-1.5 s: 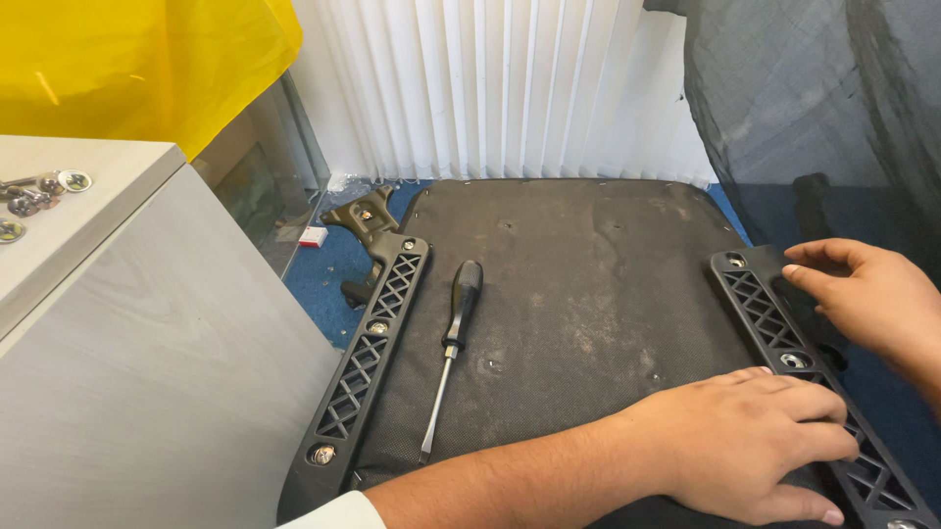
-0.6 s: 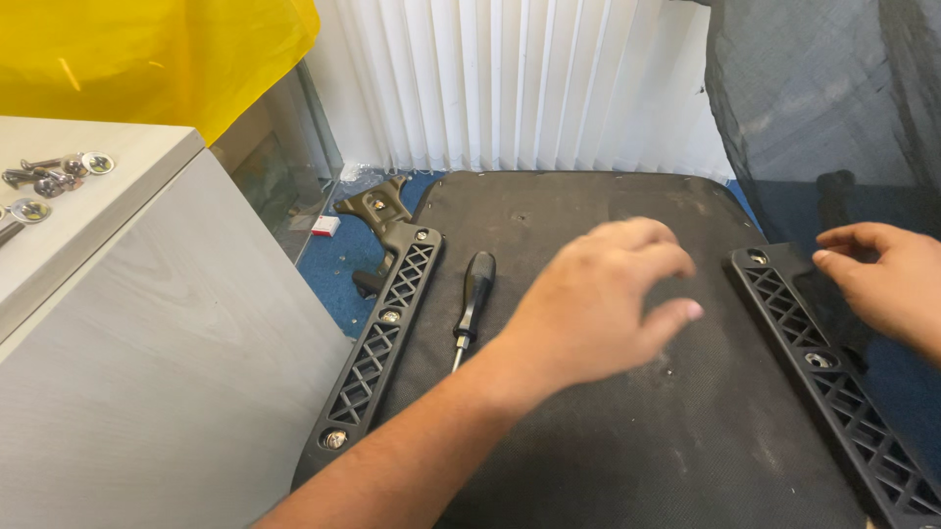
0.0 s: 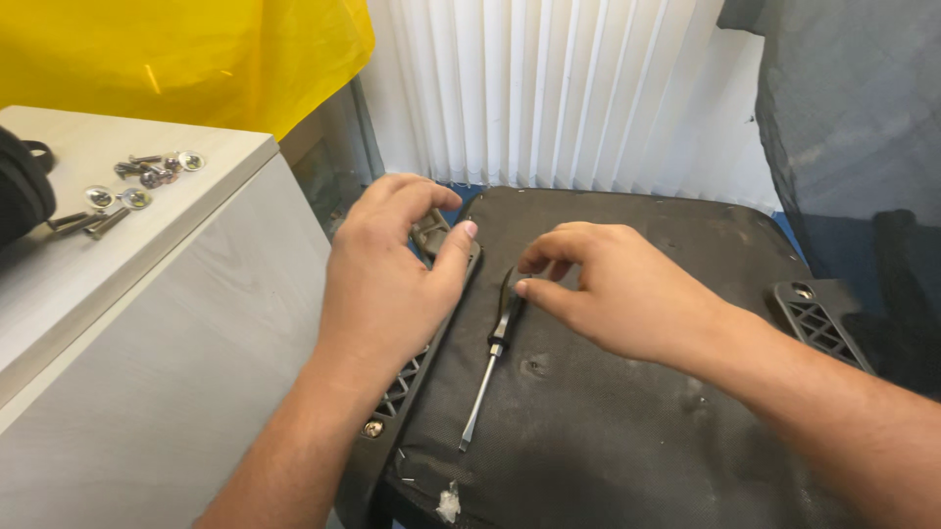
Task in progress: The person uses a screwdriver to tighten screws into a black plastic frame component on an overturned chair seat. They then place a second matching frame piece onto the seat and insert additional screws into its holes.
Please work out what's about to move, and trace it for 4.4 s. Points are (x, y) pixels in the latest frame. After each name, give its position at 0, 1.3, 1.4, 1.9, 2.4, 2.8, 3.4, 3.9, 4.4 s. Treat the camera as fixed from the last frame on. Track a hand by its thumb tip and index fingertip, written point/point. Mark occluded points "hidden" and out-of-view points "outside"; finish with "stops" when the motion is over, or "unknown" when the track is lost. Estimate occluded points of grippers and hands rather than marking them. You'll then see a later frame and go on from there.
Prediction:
left hand: (463, 229)/(453, 209) (86, 249)/(79, 241) (85, 251)/(80, 240) (117, 232)/(109, 220) (179, 156)/(196, 139) (171, 149)/(158, 147) (163, 124)/(173, 110) (384, 227)/(394, 208) (252, 163)/(253, 145)
right hand: (526, 287)/(525, 265) (332, 328)/(337, 308) (331, 330)/(335, 312) (332, 351)/(335, 333) (341, 356)/(340, 338) (345, 360)/(344, 341) (353, 344)/(358, 330) (419, 204)/(399, 209) (423, 226)/(413, 232)

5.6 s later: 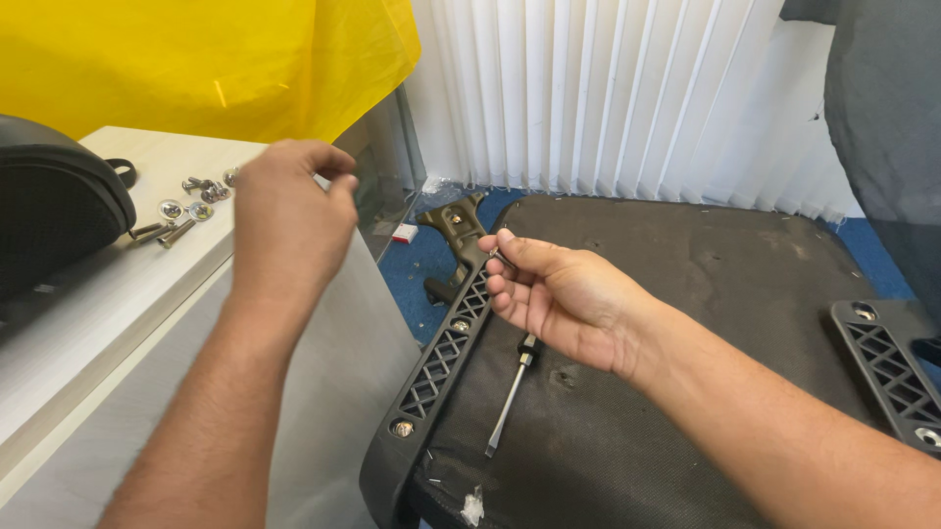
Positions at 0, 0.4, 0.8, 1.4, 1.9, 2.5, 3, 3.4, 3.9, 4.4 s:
black plastic lattice frame piece: (903, 391) (903, 391) (903, 391) (903, 391) (903, 391) (903, 391) (903, 391) (903, 391) outside outside
silver screw: (500, 257) (478, 267) (440, 268) (473, 273) (483, 272) (670, 272) (657, 294) hidden hidden hidden
left hand: (348, 180)/(347, 166) (217, 164)/(221, 153) (225, 167)/(212, 166) (210, 174)/(200, 168) (207, 154)/(203, 143) (502, 323)/(494, 308) (487, 346)/(475, 331) (644, 337)/(640, 327) outside outside
right hand: (507, 231)/(484, 248) (478, 239)/(461, 255) (445, 242)/(431, 252) (478, 246)/(461, 255) (485, 246)/(470, 257) (679, 248)/(660, 257) (665, 272)/(645, 280) (790, 341)/(773, 336) outside outside

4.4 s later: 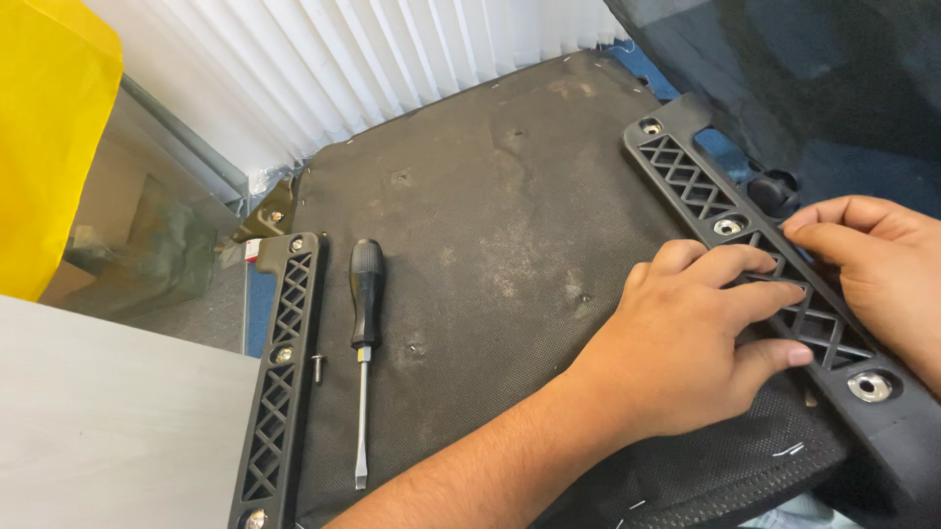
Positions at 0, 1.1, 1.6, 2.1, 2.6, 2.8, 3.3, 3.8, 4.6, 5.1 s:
black plastic lattice frame piece: (735, 235) (733, 230) (729, 228) (727, 231) (732, 228) (731, 227) (734, 228) (730, 234) (719, 262) (712, 269)
silver screw: hidden hidden hidden hidden hidden (857, 250) (856, 253) (888, 235) (831, 357) (839, 393)
left hand: (798, 364)/(785, 310) (807, 378)/(782, 311) (803, 376)/(778, 314) (804, 377)/(777, 321) (809, 377)/(781, 317) (810, 377)/(783, 316) (808, 380)/(784, 320) (806, 388)/(786, 327) (782, 395)/(768, 326) (772, 399)/(761, 333)
right hand: (801, 230)/(788, 233) (796, 237)/(791, 240) (801, 244)/(798, 240) (803, 247)/(803, 244) (805, 240)/(797, 238) (800, 239)/(791, 241) (797, 243)/(794, 242) (886, 245)/(850, 237) (841, 370)/(823, 341) (855, 425)/(844, 383)

